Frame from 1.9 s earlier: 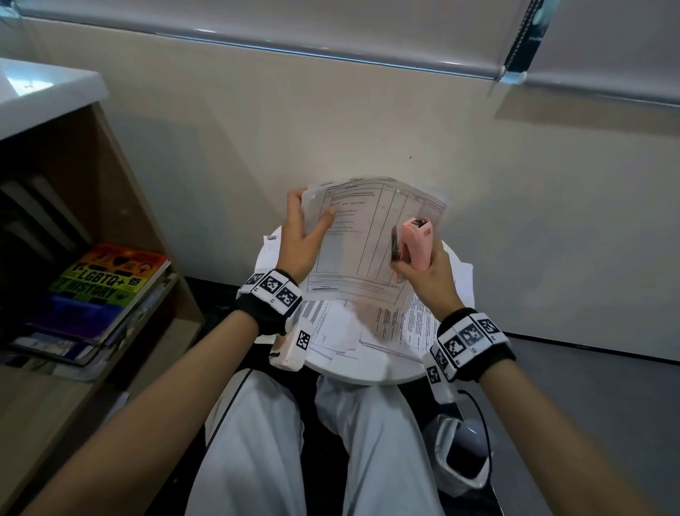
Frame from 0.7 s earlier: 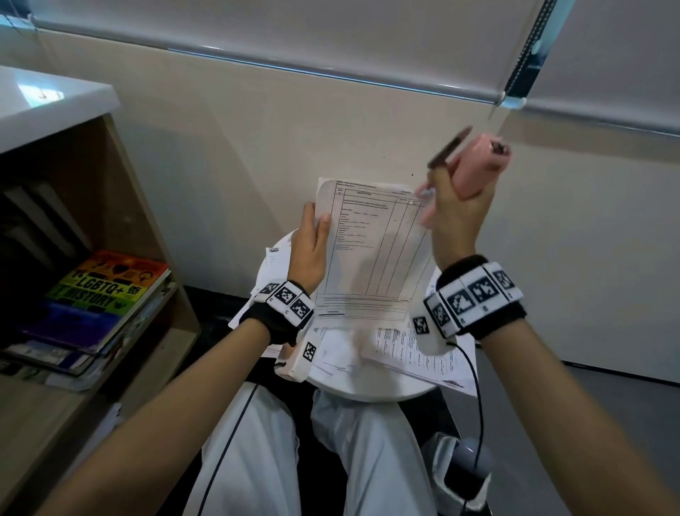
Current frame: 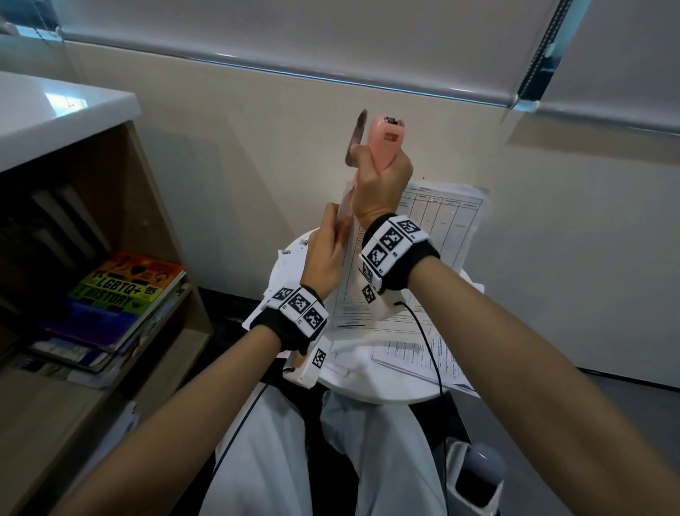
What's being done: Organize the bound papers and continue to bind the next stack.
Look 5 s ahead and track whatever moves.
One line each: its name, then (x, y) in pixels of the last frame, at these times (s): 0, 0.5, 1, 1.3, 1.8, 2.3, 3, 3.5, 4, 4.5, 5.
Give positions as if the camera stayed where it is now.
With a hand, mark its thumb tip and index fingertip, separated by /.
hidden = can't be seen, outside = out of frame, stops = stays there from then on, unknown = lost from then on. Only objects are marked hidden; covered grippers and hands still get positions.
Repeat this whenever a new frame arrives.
pink stapler: (380, 151) (460, 199) (512, 322) (496, 316) (422, 353) (415, 358) (427, 356) (452, 304) (344, 304) (338, 294) (345, 281)
paper stack with ruled-column form: (416, 255) (378, 268) (454, 333) (444, 327) (443, 316) stops
paper stack with gray-bar table: (347, 346) (347, 346) (347, 346) (347, 346) (347, 346) (338, 301) (339, 271) (364, 357) (354, 362) (353, 370) (354, 370)
left hand: (351, 215)/(344, 225) (337, 254)/(317, 236) (317, 315)/(295, 293) (314, 323)/(274, 303) (312, 323)/(269, 299) (306, 315)/(284, 290) (286, 285)/(268, 255) (329, 367)/(320, 349) (333, 341)/(319, 293) (332, 344)/(324, 303) (332, 344)/(322, 299)
right hand: (351, 147)/(357, 157) (440, 189)/(464, 170) (495, 316)/(495, 320) (482, 314)/(487, 318) (401, 347)/(412, 357) (399, 359)/(422, 333) (411, 348)/(417, 363) (433, 297)/(437, 296) (336, 301)/(352, 297) (335, 300)/(346, 288) (341, 284)/(354, 280)

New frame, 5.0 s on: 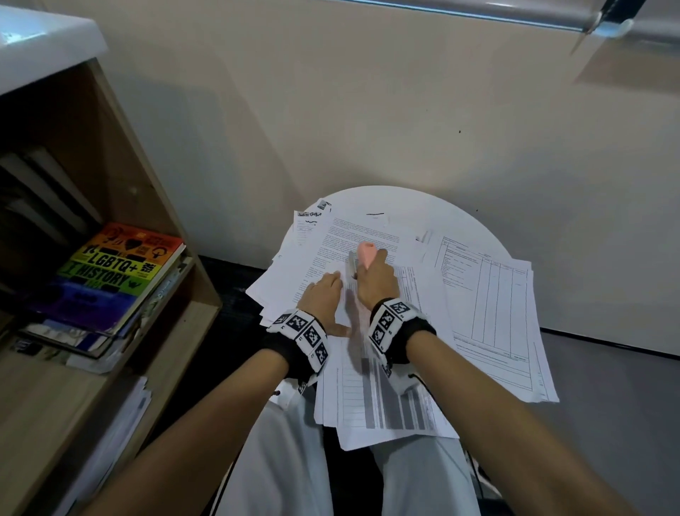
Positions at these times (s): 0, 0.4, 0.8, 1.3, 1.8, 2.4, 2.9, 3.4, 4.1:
pink stapler: (365, 260) (424, 286) (421, 284) (416, 282) (411, 273) (414, 253) (495, 309) (672, 459) outside
paper stack with gray-bar table: (377, 362) (394, 358) (397, 358) (398, 359) (400, 359) (397, 357) (373, 334) stops
left hand: (352, 332)/(340, 279) (407, 319)/(384, 275) (414, 327)/(397, 281) (414, 330)/(397, 284) (408, 331)/(395, 286) (409, 326)/(394, 282) (474, 311)/(463, 298) (593, 385)/(594, 391) (531, 459)/(532, 458)
right hand: (362, 263)/(376, 258) (419, 289)/(433, 282) (417, 285)/(431, 282) (412, 284)/(428, 281) (412, 284)/(422, 270) (412, 261)/(424, 253) (488, 315)/(501, 301) (660, 469)/outside outside

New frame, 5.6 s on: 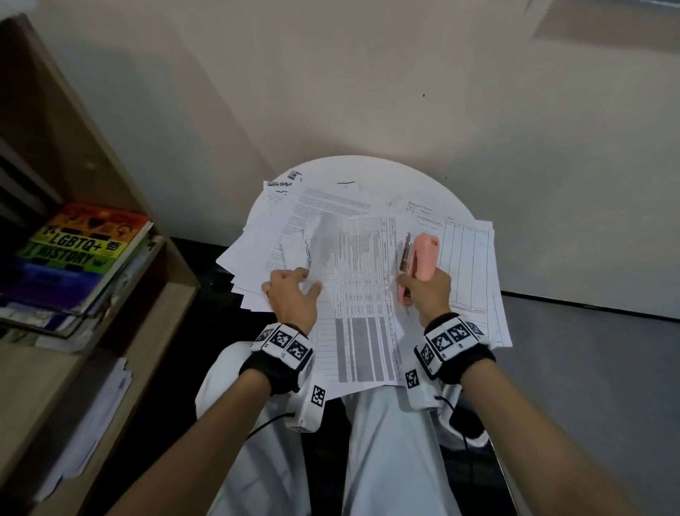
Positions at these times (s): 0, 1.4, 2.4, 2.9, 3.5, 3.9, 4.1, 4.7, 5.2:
pink stapler: (422, 264) (446, 255) (461, 181) (457, 196) (459, 174) (477, 166) (480, 173) (465, 161) (448, 172)
paper stack with gray-bar table: (359, 301) (355, 291) (377, 195) (375, 205) (367, 207) (379, 214) (378, 206) (375, 186) (370, 201)
left hand: (318, 281)/(307, 276) (323, 248)/(318, 236) (323, 159)/(321, 153) (357, 182)/(338, 147) (290, 130)/(301, 125) (333, 148)/(339, 154) (333, 154)/(333, 142) (296, 105)/(306, 123) (328, 155)/(323, 145)
right hand: (397, 279)/(408, 269) (415, 278)/(419, 268) (433, 219)/(444, 179) (427, 234)/(435, 205) (427, 210)/(438, 183) (439, 196)/(452, 175) (439, 206)/(449, 180) (429, 192)/(448, 159) (416, 203)/(433, 172)

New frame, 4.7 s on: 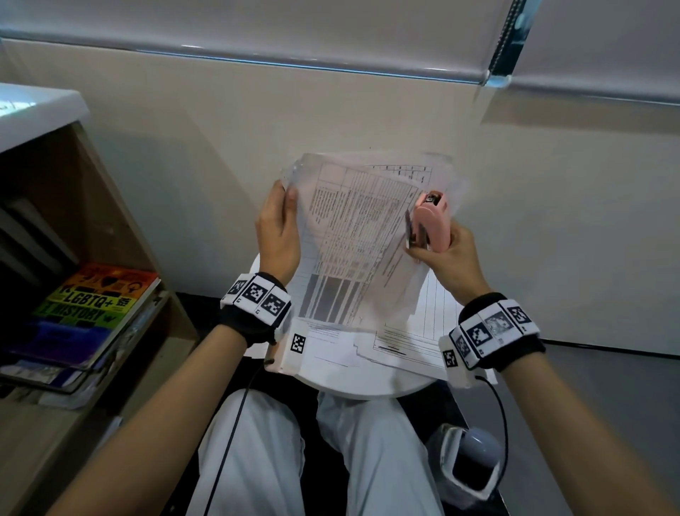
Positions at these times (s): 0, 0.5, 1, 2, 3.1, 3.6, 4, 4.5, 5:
pink stapler: (430, 221) (418, 230) (416, 240) (425, 225) (355, 145) (415, 159) (438, 299) (472, 318) (416, 335)
paper stack with gray-bar table: (359, 243) (357, 255) (356, 248) (355, 244) (350, 307) (325, 285) (373, 293) (428, 309) (411, 298)
left hand: (292, 186)/(300, 197) (319, 220)/(315, 212) (318, 223)/(306, 212) (311, 212)/(311, 200) (318, 209)/(323, 232) (315, 258)/(295, 233) (330, 270)/(313, 248) (286, 315)/(254, 300) (290, 313)/(254, 298)
right hand: (404, 247)/(417, 220) (394, 256)/(406, 230) (385, 263)/(396, 243) (390, 243)/(401, 225) (333, 147)/(337, 151) (400, 149)/(411, 141) (430, 289)/(422, 294) (460, 308)/(459, 312) (401, 318)/(403, 325)

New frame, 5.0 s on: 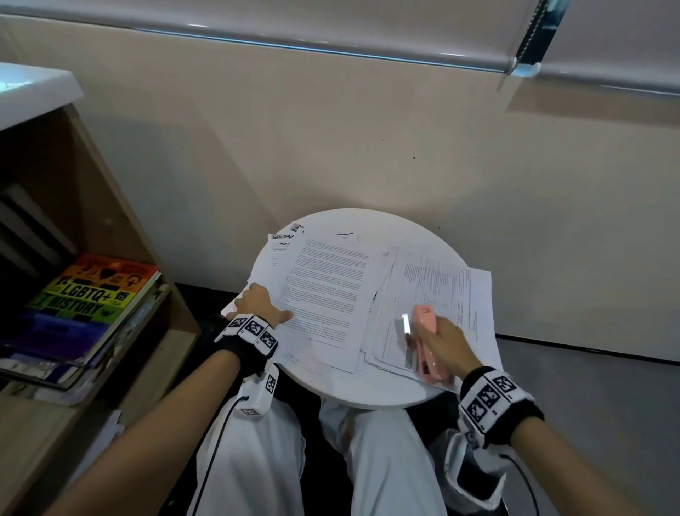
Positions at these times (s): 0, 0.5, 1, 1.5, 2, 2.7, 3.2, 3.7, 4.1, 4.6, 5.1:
pink stapler: (427, 343) (416, 347) (419, 343) (446, 324) (347, 317) (333, 301) (334, 292) (396, 306) (390, 306) (385, 299) (381, 293)
paper stack with text paragraphs: (322, 295) (326, 288) (315, 265) (368, 376) (361, 389) (357, 393) (357, 393) (370, 382) (375, 390) stops
left hand: (294, 314)/(257, 296) (287, 314)/(274, 313) (268, 305)/(250, 266) (333, 414)/(340, 370) (327, 345)/(312, 306) (328, 354)/(319, 309) (328, 356)/(318, 311) (339, 333)/(333, 299) (371, 349)/(369, 310) (372, 351)/(372, 314) (371, 352)/(372, 314)
right hand: (412, 324)/(414, 331) (394, 331)/(429, 320) (401, 326)/(428, 319) (437, 312)/(435, 322) (335, 314)/(345, 310) (327, 305)/(341, 286) (332, 292)/(346, 278) (391, 308)/(400, 293) (385, 306)/(394, 295) (383, 302)/(393, 287) (380, 301)/(388, 280)

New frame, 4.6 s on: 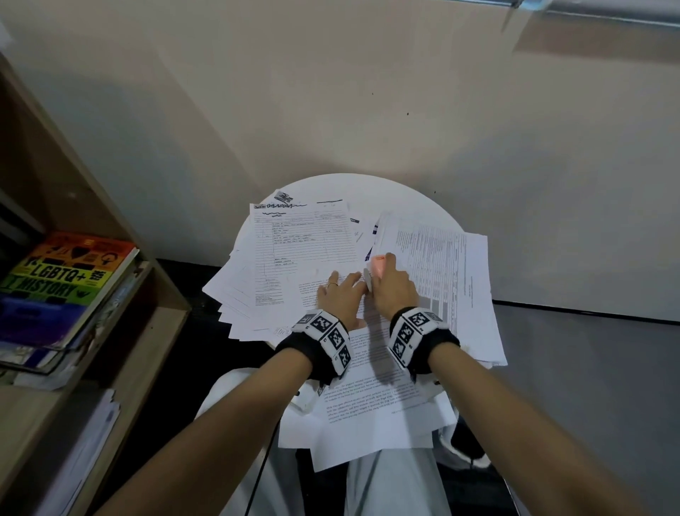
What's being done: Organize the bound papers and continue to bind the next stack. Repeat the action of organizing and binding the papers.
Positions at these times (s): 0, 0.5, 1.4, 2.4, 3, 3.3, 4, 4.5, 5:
pink stapler: (377, 269) (373, 264) (455, 327) outside (631, 476) (446, 343) (412, 326) (418, 324) (422, 326)
paper stack with text paragraphs: (368, 365) (368, 366) (342, 337) (342, 337) (342, 337) (355, 341) (363, 337) stops
left hand: (364, 324)/(364, 285) (364, 325)/(364, 286) (415, 290)/(418, 290) (495, 418)/(496, 411) (550, 375)/(548, 386) (353, 336)/(304, 310) (331, 337)/(316, 311) (337, 322)/(320, 301) (328, 313)/(323, 302)
right hand: (375, 273)/(386, 256) (372, 272)/(380, 249) (446, 331)/(459, 299) outside (584, 469)/(601, 473) (414, 360)/(436, 354) (390, 349)/(410, 342) (396, 347)/(419, 329) (399, 346)/(419, 330)

